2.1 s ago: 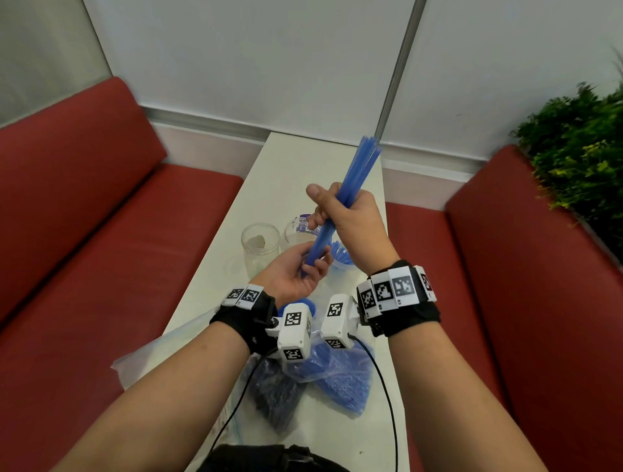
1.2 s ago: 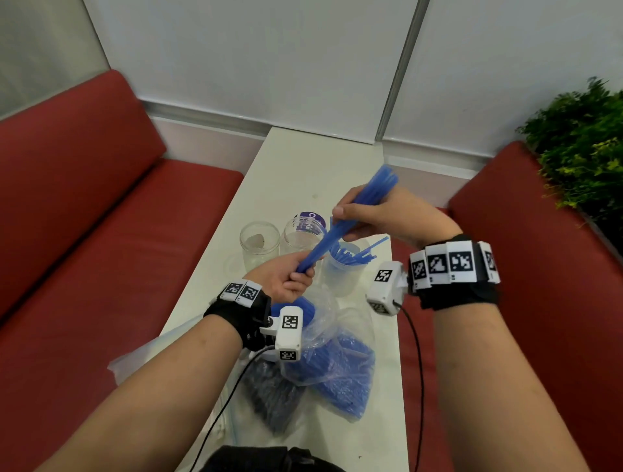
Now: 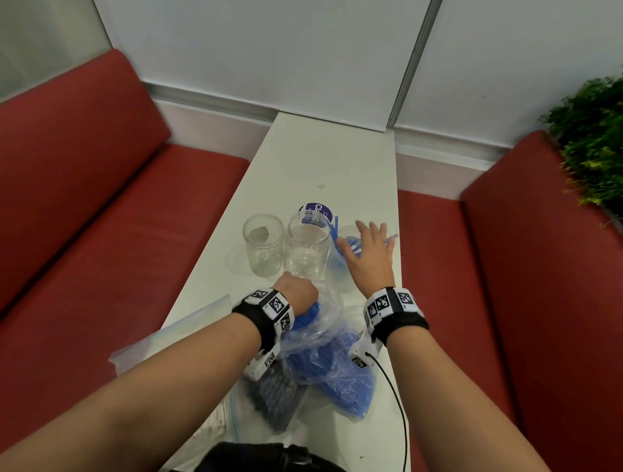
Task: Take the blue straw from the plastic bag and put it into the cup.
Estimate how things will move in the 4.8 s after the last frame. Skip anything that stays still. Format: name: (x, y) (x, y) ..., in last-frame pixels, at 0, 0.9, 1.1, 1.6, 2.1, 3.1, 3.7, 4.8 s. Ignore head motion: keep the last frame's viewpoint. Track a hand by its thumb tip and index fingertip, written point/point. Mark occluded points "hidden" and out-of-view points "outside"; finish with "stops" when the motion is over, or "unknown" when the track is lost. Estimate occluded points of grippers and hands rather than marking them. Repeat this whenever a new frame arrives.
bundle of blue straws: hidden (316, 278) (324, 283) (382, 195) (380, 201) (368, 230) (362, 240) hidden
left hand: (304, 299)/(303, 302) (351, 265)/(327, 260) (380, 241)/(352, 254) (327, 232)/(349, 265) (323, 224)/(331, 236) (309, 246)/(313, 253) (310, 291)/(323, 298) (300, 300)/(302, 301)
right hand: (342, 238)/(358, 223) (296, 282)/(301, 290) (303, 260)/(311, 273) (350, 166)/(369, 200) (348, 184)/(349, 217) (363, 223)/(359, 224) (358, 226)/(362, 228) (354, 247)/(342, 235)

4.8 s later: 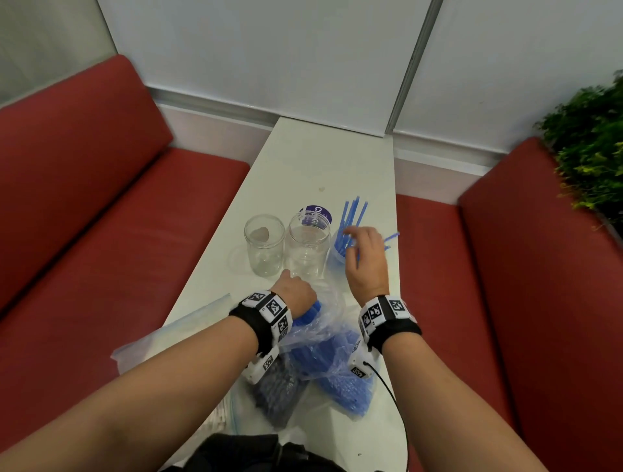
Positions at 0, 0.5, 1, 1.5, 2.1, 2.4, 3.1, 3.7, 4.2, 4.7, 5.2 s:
bundle of blue straws: hidden hidden (330, 263) (358, 206) (351, 214) (358, 204) (389, 189) hidden hidden hidden hidden
left hand: (300, 298)/(302, 299) (307, 275)/(306, 280) (345, 171)/(346, 200) (325, 244)/(343, 258) (316, 254)/(319, 257) (319, 244)/(320, 247) (319, 250)/(323, 260) (314, 319)/(319, 309) (310, 311)/(311, 310) (304, 303)/(303, 300) (323, 271)/(311, 270)
right hand: (354, 246)/(342, 234) (301, 305)/(307, 312) (303, 245)/(315, 262) (331, 185)/(344, 202) (340, 167)/(350, 191) (339, 173)/(350, 194) (377, 184)/(378, 185) (350, 223)/(362, 210) (335, 235)/(355, 211) (336, 267)/(320, 248) (298, 293)/(304, 305)

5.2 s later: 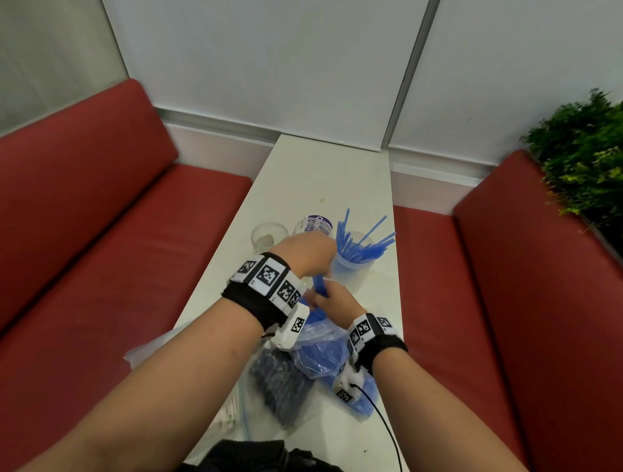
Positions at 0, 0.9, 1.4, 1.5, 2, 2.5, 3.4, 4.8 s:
bundle of blue straws: (319, 286) (375, 197) (368, 206) (368, 210) (391, 197) hidden hidden hidden
left hand: (328, 269)/(317, 267) (334, 241)/(356, 260) (341, 247)/(341, 260) (336, 246)/(340, 259) (325, 268)/(329, 276) (313, 323)/(324, 316) (312, 295)/(311, 294) (368, 160)/(379, 181)
right hand: (304, 292)/(310, 302) (345, 178)/(367, 201) (345, 186)/(355, 202) (351, 191)/(356, 202) (386, 189)/(386, 195) (358, 215)/(376, 204) (355, 209)/(371, 193) (323, 226)/(337, 239)

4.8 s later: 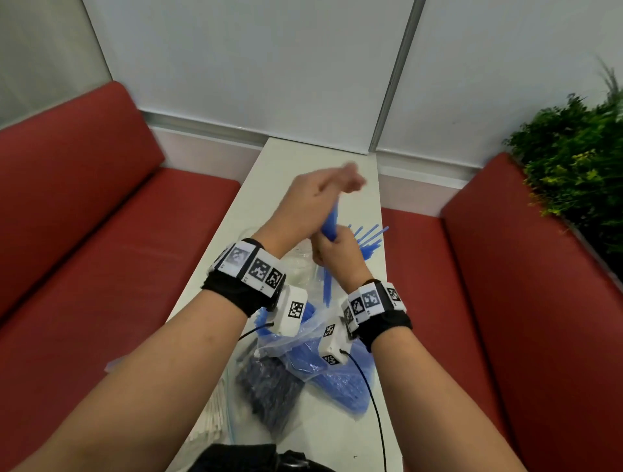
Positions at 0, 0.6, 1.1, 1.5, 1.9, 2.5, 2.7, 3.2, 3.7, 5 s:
bundle of blue straws: (329, 243) (359, 209) (367, 200) (363, 216) hidden hidden hidden hidden hidden hidden
bundle of blue straws: hidden hidden hidden hidden hidden hidden hidden (321, 262) (369, 202) (364, 244)
left hand: (350, 165)/(362, 185) (327, 240)/(338, 250) (311, 238)/(321, 249) (309, 291)/(314, 294) (307, 311)/(313, 308) (298, 294)/(299, 296) (299, 285)/(298, 285) (372, 223)/(347, 229) (327, 223)/(342, 246) (309, 288)/(305, 299)
right hand: (308, 231)/(322, 244) (338, 178)/(354, 205) (358, 191)/(356, 193) (363, 207)/(363, 212) (354, 204)/(361, 201) (337, 237)/(323, 225) (319, 288)/(306, 272) (298, 261)/(305, 278) (340, 180)/(361, 205) (359, 233)/(362, 237)

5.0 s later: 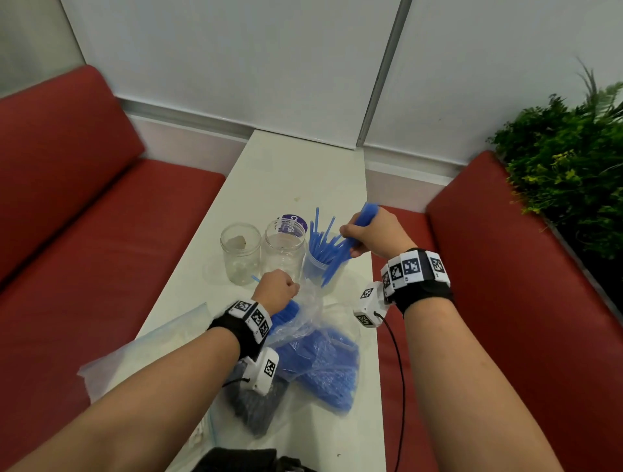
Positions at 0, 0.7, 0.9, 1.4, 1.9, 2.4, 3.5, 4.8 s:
bundle of blue straws: (349, 243) (337, 241) hidden hidden hidden hidden hidden hidden
left hand: (293, 287)/(289, 298) (286, 315)/(290, 307) (281, 311)/(283, 312) (283, 306)/(282, 307) (284, 285)/(283, 281) (346, 255)/(323, 258) (304, 246)/(327, 260) (306, 247)/(308, 253)
right hand: (344, 232)/(348, 236) (331, 234)/(336, 238) (337, 214)/(341, 209) (319, 242)/(341, 223) (287, 312)/(285, 276) (288, 272)/(287, 276) (336, 174)/(343, 199) (345, 183)/(347, 202)

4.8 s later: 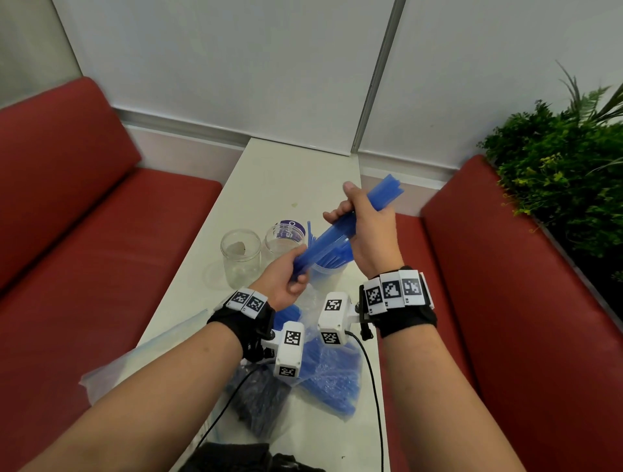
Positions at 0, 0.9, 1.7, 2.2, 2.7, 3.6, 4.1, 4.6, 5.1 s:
bundle of blue straws: (345, 227) (331, 239) (336, 243) hidden hidden hidden hidden hidden hidden
bundle of blue straws: hidden hidden hidden hidden hidden (301, 279) (307, 280) (335, 234) (336, 213)
left hand: (306, 251)/(309, 257) (294, 261)/(297, 272) (286, 317)/(288, 314) (288, 312)/(289, 310) (282, 312)/(286, 305) (290, 275)/(304, 255) (288, 261)/(298, 253) (291, 253)/(298, 261) (299, 257)/(324, 269)
right hand: (345, 187)/(347, 206) (326, 231)/(325, 232) (334, 238)/(340, 250) (329, 231)/(333, 220) (337, 250)/(329, 228) (289, 284)/(286, 286) (295, 270)/(291, 272) (331, 206)/(327, 214) (335, 178)/(331, 186)

